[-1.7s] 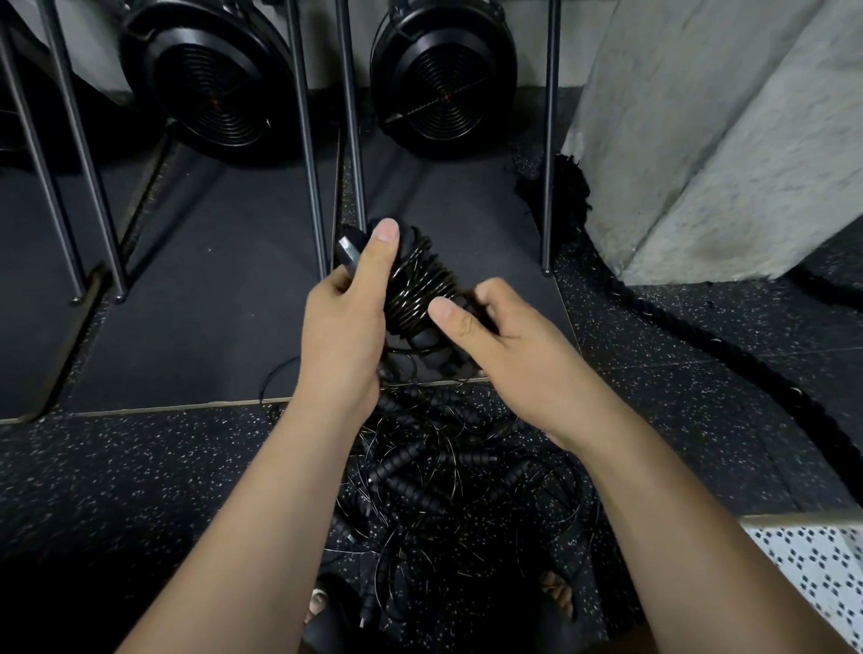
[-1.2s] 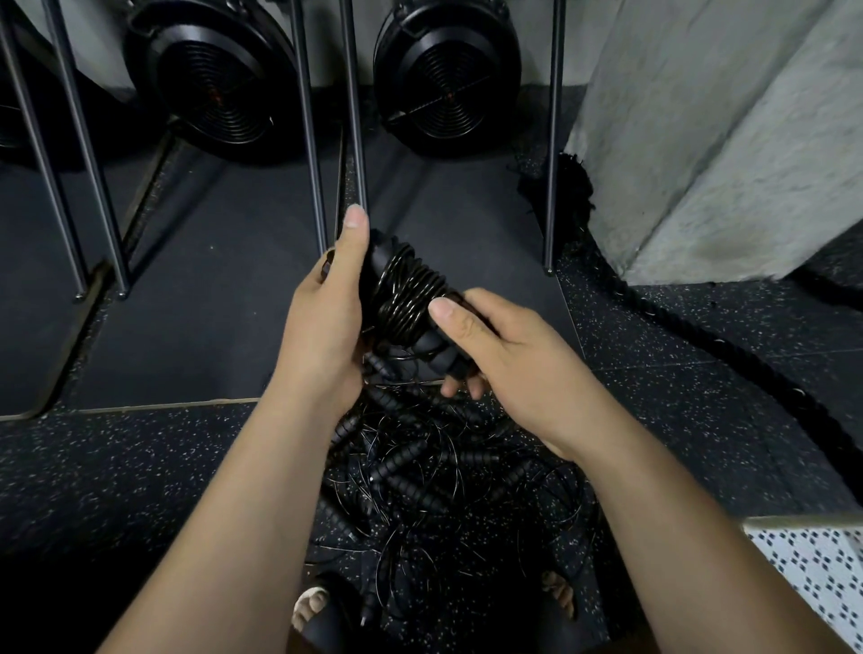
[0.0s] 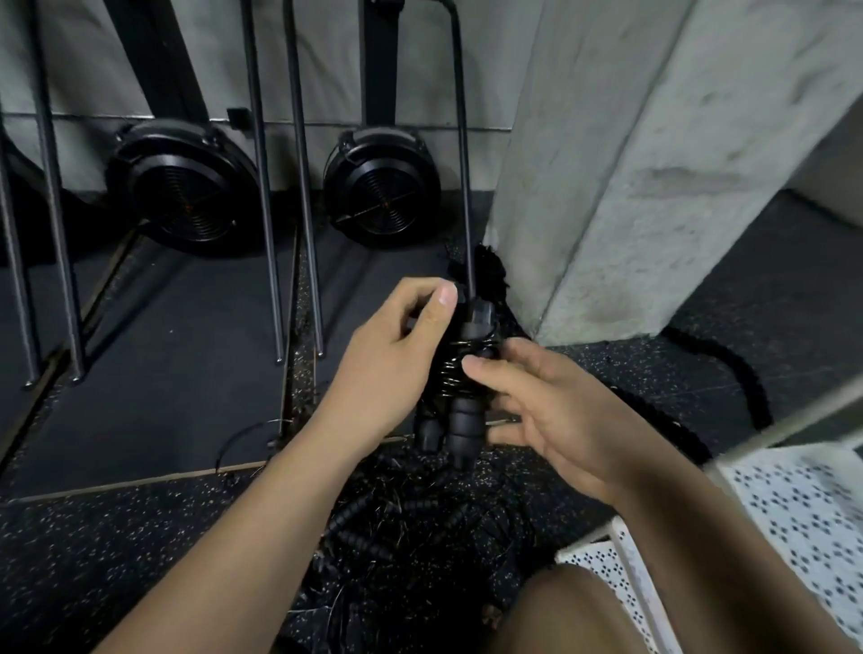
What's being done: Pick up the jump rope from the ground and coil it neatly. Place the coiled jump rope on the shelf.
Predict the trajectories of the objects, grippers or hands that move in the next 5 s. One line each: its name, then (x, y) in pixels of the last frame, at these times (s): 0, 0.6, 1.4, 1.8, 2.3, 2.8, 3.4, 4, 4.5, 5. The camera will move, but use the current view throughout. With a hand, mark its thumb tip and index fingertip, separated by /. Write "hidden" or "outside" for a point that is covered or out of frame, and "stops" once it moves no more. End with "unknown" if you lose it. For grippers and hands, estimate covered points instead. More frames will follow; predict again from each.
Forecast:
black jump rope: (458, 375) outside outside outside outside outside hidden hidden hidden hidden
black jump rope: hidden hidden hidden hidden hidden hidden hidden (440, 494) (428, 495) (435, 460)
left hand: (449, 286)/(459, 290) outside outside outside outside (595, 344)/(596, 330) (427, 469)/(427, 462) (428, 511)/(431, 481) (422, 510)/(421, 494) (406, 489)/(405, 485)
right hand: (467, 363)/(457, 351) outside outside outside outside (661, 304)/(679, 315) (452, 465)/(458, 465) (447, 504)/(452, 485) (431, 498)/(433, 495) (447, 444)/(454, 449)

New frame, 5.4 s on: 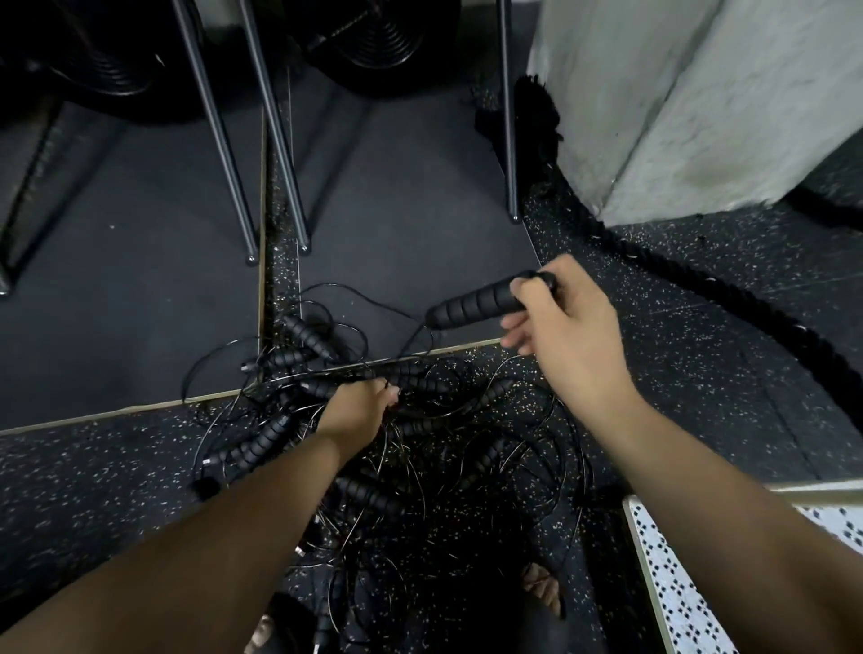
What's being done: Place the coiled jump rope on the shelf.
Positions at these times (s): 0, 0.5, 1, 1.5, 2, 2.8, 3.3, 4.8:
black jump rope: (479, 305) (428, 331) (318, 280) (502, 170) (366, 266) (458, 201) (320, 278) (321, 249)
left hand: (391, 387)/(390, 409) (350, 302)/(363, 334) (232, 230)/(276, 261) (384, 375)/(403, 384) (261, 210)/(288, 233) (382, 337)/(369, 361) (218, 191)/(227, 242) (216, 179)/(241, 198)
right hand: (521, 284)/(523, 296) (383, 424)/(383, 340) (300, 346)/(325, 355) (402, 82)/(393, 121) (325, 325)/(313, 316) (373, 143)/(380, 137) (294, 347)/(289, 345) (252, 287)/(279, 281)

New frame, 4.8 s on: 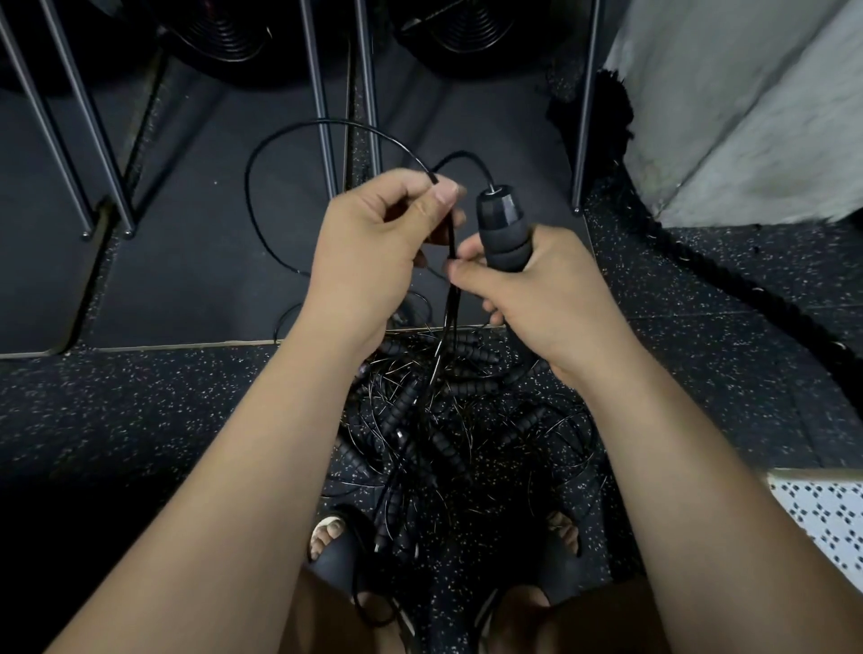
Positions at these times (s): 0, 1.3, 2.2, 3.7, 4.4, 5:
black jump rope: (499, 245) (597, 200) (561, 261) (559, 261) (565, 253) (598, 235)
left hand: (443, 195)/(452, 207) (493, 285)/(502, 283) (496, 249)/(502, 260) (480, 262)/(501, 279) (471, 255)/(497, 271) (472, 255)/(506, 268)
right hand: (449, 265)/(462, 262) (549, 158)/(552, 174) (504, 224)/(518, 233) (511, 207)/(515, 213) (517, 191)/(521, 201) (569, 153)/(560, 172)

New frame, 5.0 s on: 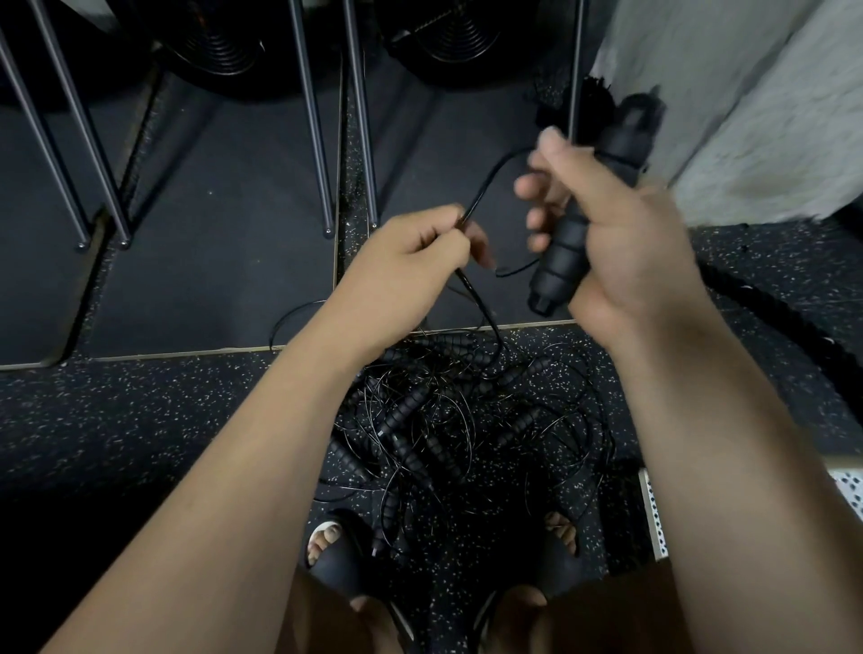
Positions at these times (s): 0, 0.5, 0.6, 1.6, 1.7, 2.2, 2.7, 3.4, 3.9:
black jump rope: (574, 229) (550, 267) (559, 258) (578, 236) (560, 249) (484, 268) (570, 261) (517, 270) (485, 259)
left hand: (456, 251)/(488, 263) (483, 286)/(505, 290) (475, 280)/(506, 279) (476, 284)/(469, 307) (472, 268)/(461, 290) (395, 178)/(409, 206) (492, 292)/(517, 291) (456, 247)/(458, 264) (375, 175)/(405, 176)
right hand: (543, 151)/(537, 169) (497, 236)/(509, 245) (519, 216)/(531, 226) (562, 163)/(565, 169) (526, 193)/(529, 191) (447, 294)/(463, 293) (521, 225)/(534, 216) (482, 304)/(483, 285) (446, 273)/(466, 281)

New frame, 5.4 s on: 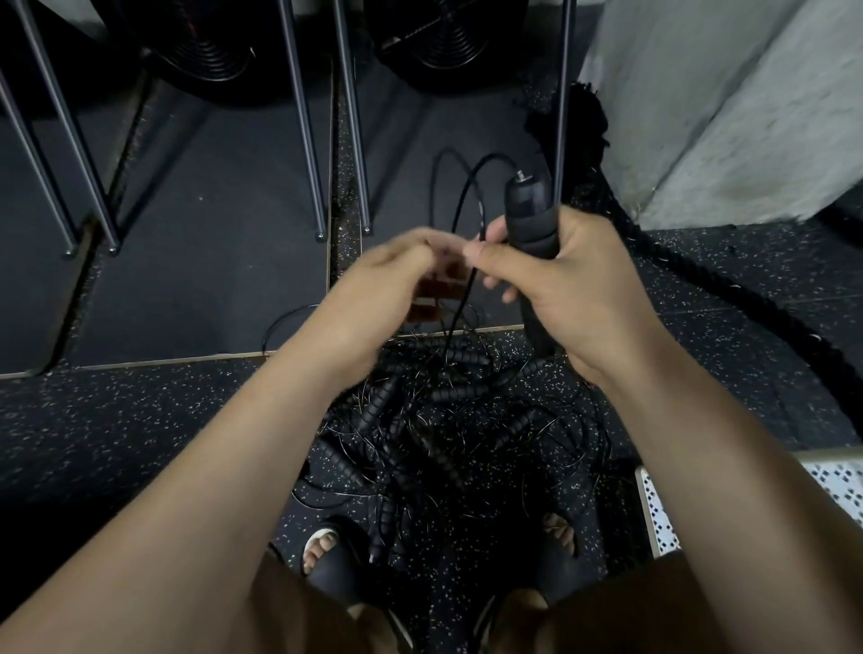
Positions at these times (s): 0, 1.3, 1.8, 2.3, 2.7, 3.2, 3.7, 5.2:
black jump rope: (526, 245) (498, 259) (570, 253) (515, 273) (483, 273) (566, 268) (553, 278) (482, 284)
left hand: (432, 261)/(468, 259) (419, 211)/(431, 219) (487, 343)/(500, 341) (459, 256)/(471, 257) (416, 215)/(429, 222) (512, 306)/(513, 310) (503, 348)/(495, 307) (443, 225)/(456, 215)
right hand: (475, 254)/(490, 250) (462, 284)/(472, 278) (538, 195)/(546, 195) (491, 305)/(484, 292) (447, 314)/(447, 301) (526, 219)/(534, 205) (533, 214)/(543, 200) (488, 233)/(468, 209)

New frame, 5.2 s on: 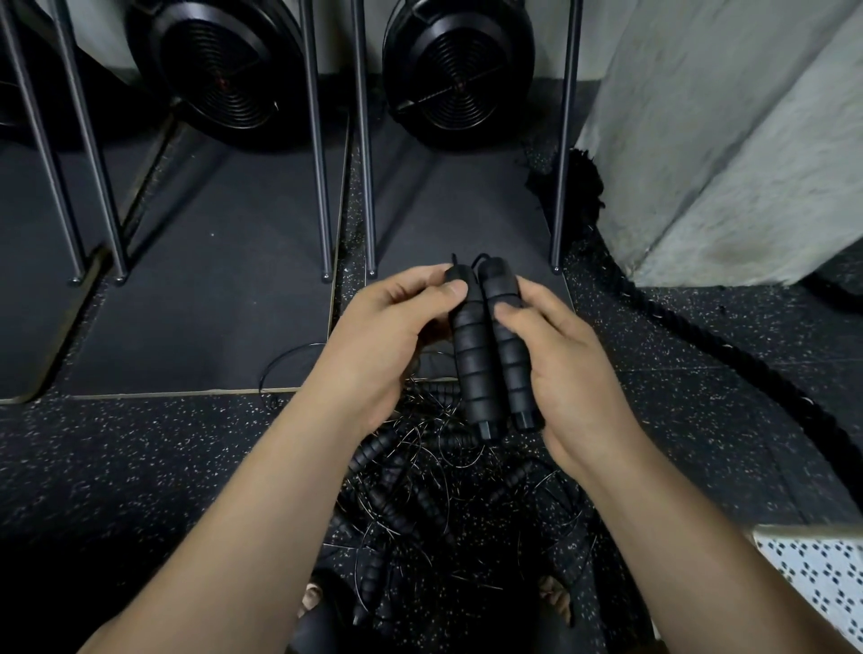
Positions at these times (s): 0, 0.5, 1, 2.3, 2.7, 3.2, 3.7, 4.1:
black jump rope: (492, 351) (485, 335) (466, 338) (530, 333) (485, 379) (526, 314) (460, 449) (545, 279)
left hand: (457, 293)/(469, 283) (450, 291)/(464, 280) (425, 243)/(433, 230) (484, 294)/(450, 352) (455, 283)/(431, 335) (488, 301)/(457, 362) (490, 308)/(461, 361) (486, 288)/(483, 362)
right hand: (501, 304)/(482, 280) (460, 333)/(483, 257) (446, 367)/(447, 334) (524, 379)/(523, 324) (512, 466)/(467, 406) (507, 356)/(525, 311) (516, 529)/(448, 449) (516, 328)/(524, 284)

